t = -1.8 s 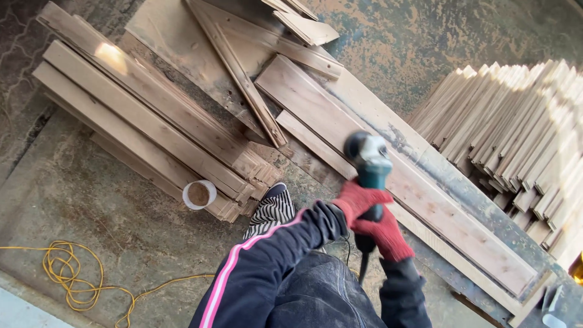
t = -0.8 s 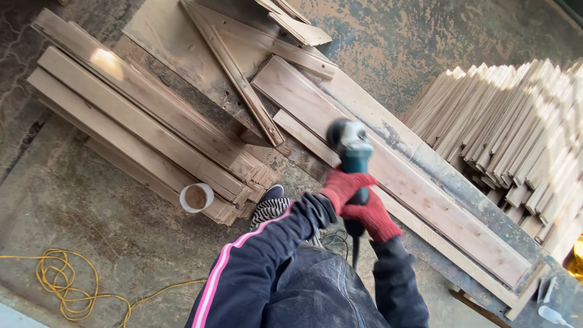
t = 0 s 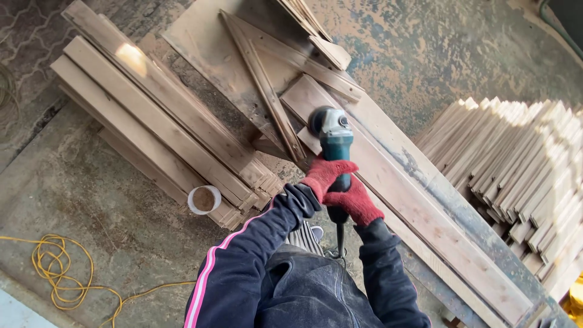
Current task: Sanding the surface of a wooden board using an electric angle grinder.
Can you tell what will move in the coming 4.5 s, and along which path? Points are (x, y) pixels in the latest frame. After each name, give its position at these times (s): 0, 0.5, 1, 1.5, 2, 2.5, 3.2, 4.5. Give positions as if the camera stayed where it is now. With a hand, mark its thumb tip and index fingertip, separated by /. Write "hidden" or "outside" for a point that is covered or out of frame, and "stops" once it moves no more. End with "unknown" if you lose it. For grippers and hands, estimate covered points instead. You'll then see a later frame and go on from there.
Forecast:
teal and silver angle grinder: (336, 156) (332, 137) (337, 147) (336, 144) (329, 124) (397, 192) (333, 134) (319, 129)
left hand: (352, 165)/(337, 156) (348, 144)/(337, 137) (357, 155)/(344, 149) (352, 150)/(341, 145) (346, 128)/(338, 128) (412, 209)/(399, 199) (350, 142)/(339, 135) (338, 130)/(328, 125)
right hand: (319, 203)/(331, 188) (318, 187)/(329, 173) (323, 197)/(333, 183) (321, 197)/(331, 182) (324, 172)/(333, 157) (385, 235)/(387, 224) (325, 186)/(333, 173) (311, 175)/(322, 163)

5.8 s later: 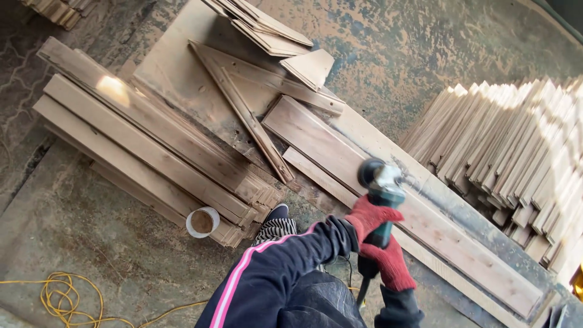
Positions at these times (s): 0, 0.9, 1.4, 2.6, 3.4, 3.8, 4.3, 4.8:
teal and silver angle grinder: (383, 208) (352, 170) (336, 168) (361, 200) (359, 202) (384, 229) (320, 181) (327, 196)
left hand: (398, 215)/(388, 202) (370, 171)/(355, 162) (353, 171)/(339, 159) (374, 209)/(365, 196) (361, 198)/(359, 197) (395, 241)/(385, 221) (337, 192)/(326, 182) (343, 208)/(331, 194)
right hand: (364, 249)/(368, 241) (338, 220)/(348, 209) (324, 219)/(330, 202) (339, 246)/(345, 233) (332, 242)/(344, 229) (349, 266)/(361, 261) (297, 231)/(312, 215) (301, 245)/(316, 231)

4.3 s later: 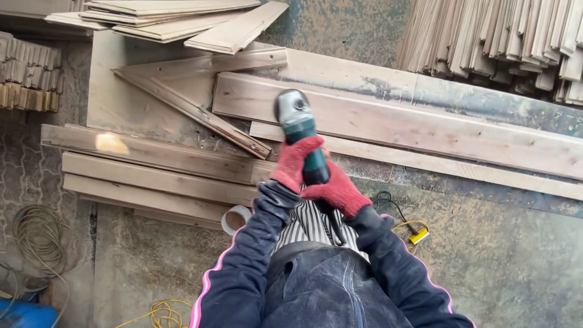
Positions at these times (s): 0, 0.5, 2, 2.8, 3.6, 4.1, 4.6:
teal and silver angle grinder: (302, 138) (318, 149) (284, 130) (388, 139) (316, 112) (237, 89) (351, 124)
left hand: (325, 141)/(314, 135) (340, 154)/(326, 145) (304, 132)/(293, 128) (401, 145)/(389, 133) (339, 114)/(323, 108) (261, 85)/(252, 86) (368, 128)/(355, 116)
right hand: (295, 197)/(309, 175) (306, 207)/(320, 188) (277, 189)/(289, 167) (364, 189)/(375, 176) (308, 168)/(323, 154) (237, 152)/(254, 134) (332, 177)/(346, 165)

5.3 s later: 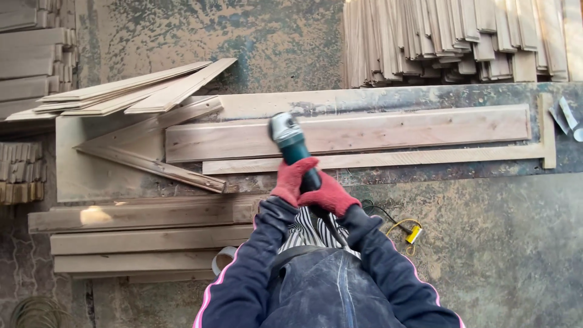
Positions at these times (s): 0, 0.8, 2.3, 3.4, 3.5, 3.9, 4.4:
teal and silver angle grinder: (297, 157) (352, 167) (337, 153) (291, 151) (307, 154) (398, 170) (310, 161)
left hand: (315, 159)/(303, 154) (375, 179)/(359, 166) (356, 162)/(340, 153) (315, 147)/(300, 146) (329, 152)/(314, 148) (424, 175)/(402, 162) (334, 157)/(317, 155)
right hand: (296, 204)/(306, 183) (333, 214)/(344, 200) (326, 204)/(336, 190) (303, 191)/(306, 183) (316, 196)/(318, 187) (385, 216)/(388, 209) (327, 205)/(328, 194)

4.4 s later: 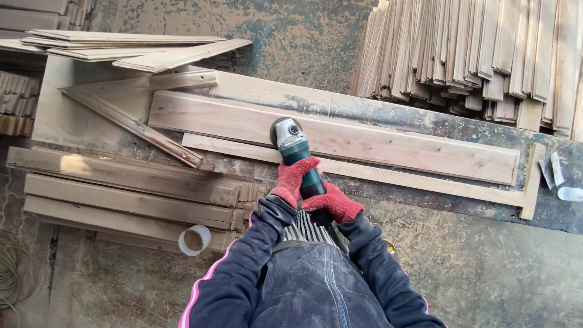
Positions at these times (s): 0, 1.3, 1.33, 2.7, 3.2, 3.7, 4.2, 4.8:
teal and silver angle grinder: (299, 161) (377, 177) (376, 177) (268, 142) (273, 141) (383, 172) (303, 160) (233, 137)
left hand: (324, 162)/(308, 156) (399, 184)/(381, 170) (399, 185)/(380, 171) (287, 141)/(277, 137) (291, 144)/(285, 140) (404, 185)/(386, 169) (323, 166)/(313, 159) (251, 139)/(248, 136)
right hand: (307, 208)/(311, 197) (358, 216)/(362, 213) (357, 217)/(361, 214) (266, 185)/(273, 182) (267, 185)/(275, 180) (362, 212)/(366, 204) (298, 207)/(304, 202) (234, 184)/(244, 178)

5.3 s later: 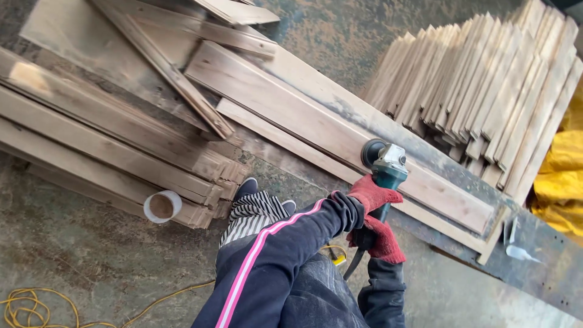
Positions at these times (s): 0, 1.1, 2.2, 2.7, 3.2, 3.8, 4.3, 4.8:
teal and silver angle grinder: (384, 186) (234, 132) (402, 200) (326, 159) (206, 105) (270, 132) (394, 210) (327, 171)
left hand: (400, 200)/(380, 184) (255, 132)/(245, 129) (416, 217)/(398, 200) (346, 169)/(329, 157) (227, 108)/(220, 107) (290, 137)/(279, 131) (407, 226)/(393, 206) (347, 184)/(331, 169)
right hand: (359, 221)/(358, 217) (235, 182)/(241, 175) (378, 233)/(368, 231) (312, 201)/(312, 198) (210, 158)/(216, 154) (263, 182)/(267, 176) (370, 239)/(357, 238) (308, 217)/(309, 209)

